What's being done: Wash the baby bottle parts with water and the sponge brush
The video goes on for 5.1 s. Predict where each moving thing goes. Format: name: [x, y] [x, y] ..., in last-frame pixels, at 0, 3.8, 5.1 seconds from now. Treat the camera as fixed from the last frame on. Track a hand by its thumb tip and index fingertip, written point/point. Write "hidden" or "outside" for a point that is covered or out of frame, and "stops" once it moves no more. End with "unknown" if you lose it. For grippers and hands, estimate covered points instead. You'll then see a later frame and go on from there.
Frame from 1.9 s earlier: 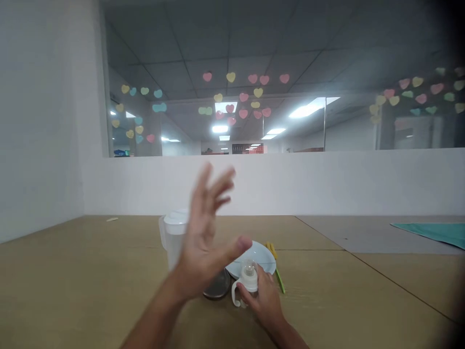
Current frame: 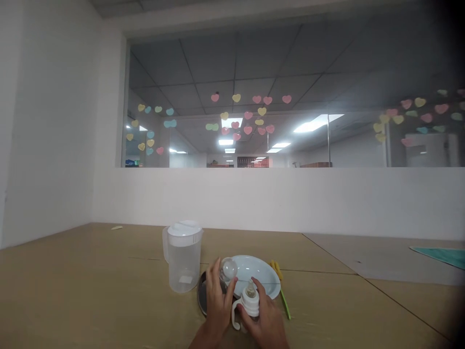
clear dome bottle cap: [229, 269] [248, 276] [248, 276]
left hand: [230, 278]/[220, 261] [253, 310]/[251, 286] [258, 315]/[244, 278]
right hand: [243, 302]/[250, 277] [273, 249]/[289, 291] [247, 300]/[243, 277]

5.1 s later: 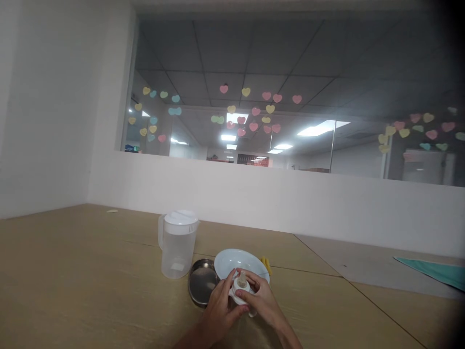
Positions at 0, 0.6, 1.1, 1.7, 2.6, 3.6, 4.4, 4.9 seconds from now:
white screw ring: [242, 287] [244, 289] [245, 290] [245, 285] [281, 268] [254, 276] [262, 271] [260, 269]
clear silicone nipple: [242, 278] [246, 281] [245, 281] [246, 275] [291, 275] [260, 276] [268, 277] [266, 281]
right hand: [236, 291]/[234, 269] [245, 293]/[243, 260] [255, 283]/[250, 258] [251, 291]/[245, 270] [281, 269]/[283, 267] [248, 277]/[255, 272] [258, 274]/[262, 275] [257, 273]/[264, 264]

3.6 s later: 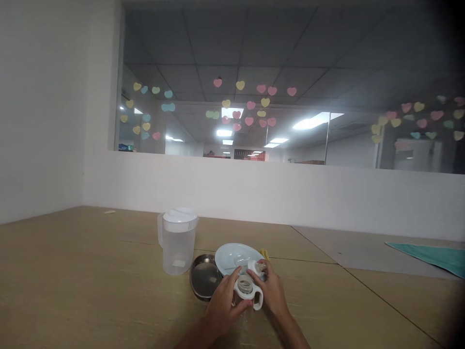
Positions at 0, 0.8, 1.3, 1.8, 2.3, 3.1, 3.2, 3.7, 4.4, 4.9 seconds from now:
white screw ring: [254, 268] [262, 262] [260, 261] [265, 267] [265, 266] [261, 271] [260, 271] [257, 274] [249, 272] [249, 272]
clear pitcher with white lid: [179, 240] [179, 240] [179, 240] [179, 240] [179, 238] [206, 239] [209, 242] [209, 243] [208, 239] [213, 247]
right hand: [249, 269]/[256, 264] [258, 266]/[262, 267] [258, 265]/[264, 256] [264, 268]/[261, 256] [262, 275]/[248, 261] [257, 271]/[253, 270] [258, 271]/[253, 270] [258, 272]/[254, 265] [254, 276]/[253, 289] [252, 275]/[253, 287]

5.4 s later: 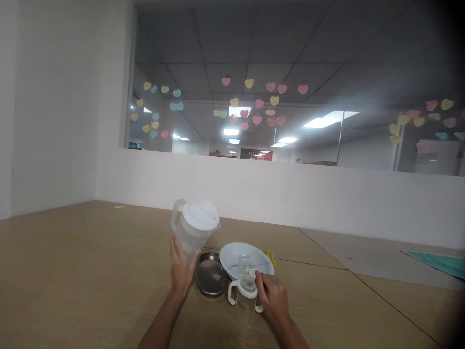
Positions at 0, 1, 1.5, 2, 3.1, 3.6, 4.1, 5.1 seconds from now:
clear silicone nipple: hidden hidden hidden hidden hidden [229, 262] [217, 259] [213, 252]
clear pitcher with white lid: [194, 231] [185, 235] [185, 240] stops
yellow sponge brush with green handle: [272, 260] [272, 260] [272, 260] [272, 260] [279, 273] [288, 274] [291, 266] [254, 262]
left hand: [198, 248]/[175, 235] [192, 249]/[168, 241] [195, 247]/[173, 238] [236, 267]/[237, 269] [232, 267]/[236, 262] [227, 264]/[233, 258] [220, 251]/[217, 248] [216, 250]/[206, 243]
right hand: [256, 274]/[258, 287] [256, 274]/[258, 287] [279, 266]/[271, 274] [274, 285]/[271, 288] [276, 282]/[275, 278] [289, 275]/[287, 275] [302, 270]/[302, 273] [268, 262]/[265, 261]

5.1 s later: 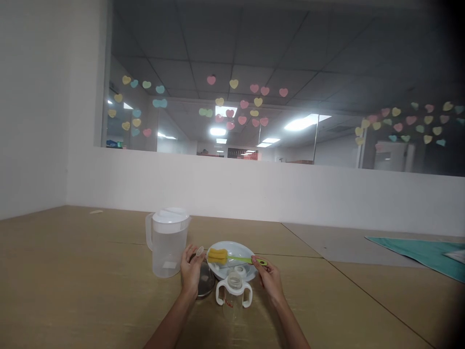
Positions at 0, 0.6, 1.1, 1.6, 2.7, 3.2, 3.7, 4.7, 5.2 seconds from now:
clear dome bottle cap: [232, 261] [232, 261] [232, 261] [232, 261] [232, 261] [232, 261] [232, 261] [213, 247] [213, 253]
clear silicone nipple: [200, 252] [197, 248] [195, 248] [196, 251] [197, 243] [195, 246] [199, 259] hidden hidden
yellow sponge brush with green handle: [237, 259] [239, 260] [239, 261] [239, 260] [250, 248] [261, 256] [256, 261] [241, 255] [240, 257]
left hand: [203, 250]/[192, 244] [200, 248]/[191, 243] [198, 247]/[185, 243] [203, 250]/[191, 243] [201, 246]/[202, 243] [197, 247]/[197, 246] [198, 263]/[201, 258] [209, 258]/[210, 244] [213, 259]/[213, 248]
right hand: [253, 257]/[251, 257] [253, 257]/[252, 259] [253, 257]/[253, 260] [252, 259]/[252, 259] [265, 254]/[265, 254] [272, 254]/[274, 258] [269, 255]/[267, 258] [257, 257]/[254, 259] [259, 257]/[255, 256]

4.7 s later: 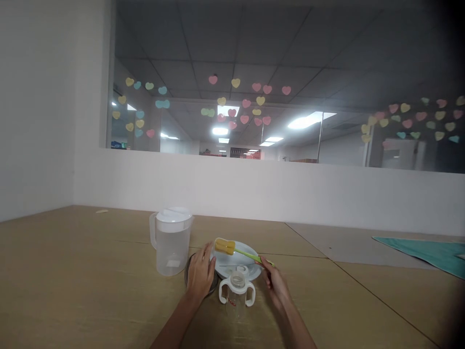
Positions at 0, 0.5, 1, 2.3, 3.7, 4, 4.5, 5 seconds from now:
clear dome bottle cap: [215, 246] [216, 252] [203, 250] [200, 257] [199, 263] stops
yellow sponge brush with green handle: [243, 254] [243, 257] [253, 250] [246, 261] [256, 259] [255, 256] [253, 260] [250, 261]
left hand: [212, 258]/[213, 243] [216, 258]/[215, 247] [204, 255]/[208, 244] [203, 258]/[207, 250] [228, 277]/[234, 275] [228, 277]/[233, 275] [229, 274]/[233, 272] [230, 270]/[234, 275]
right hand: [260, 256]/[257, 259] [262, 257]/[258, 256] [270, 255]/[269, 253] [262, 254]/[262, 262] [269, 253]/[267, 261] stops

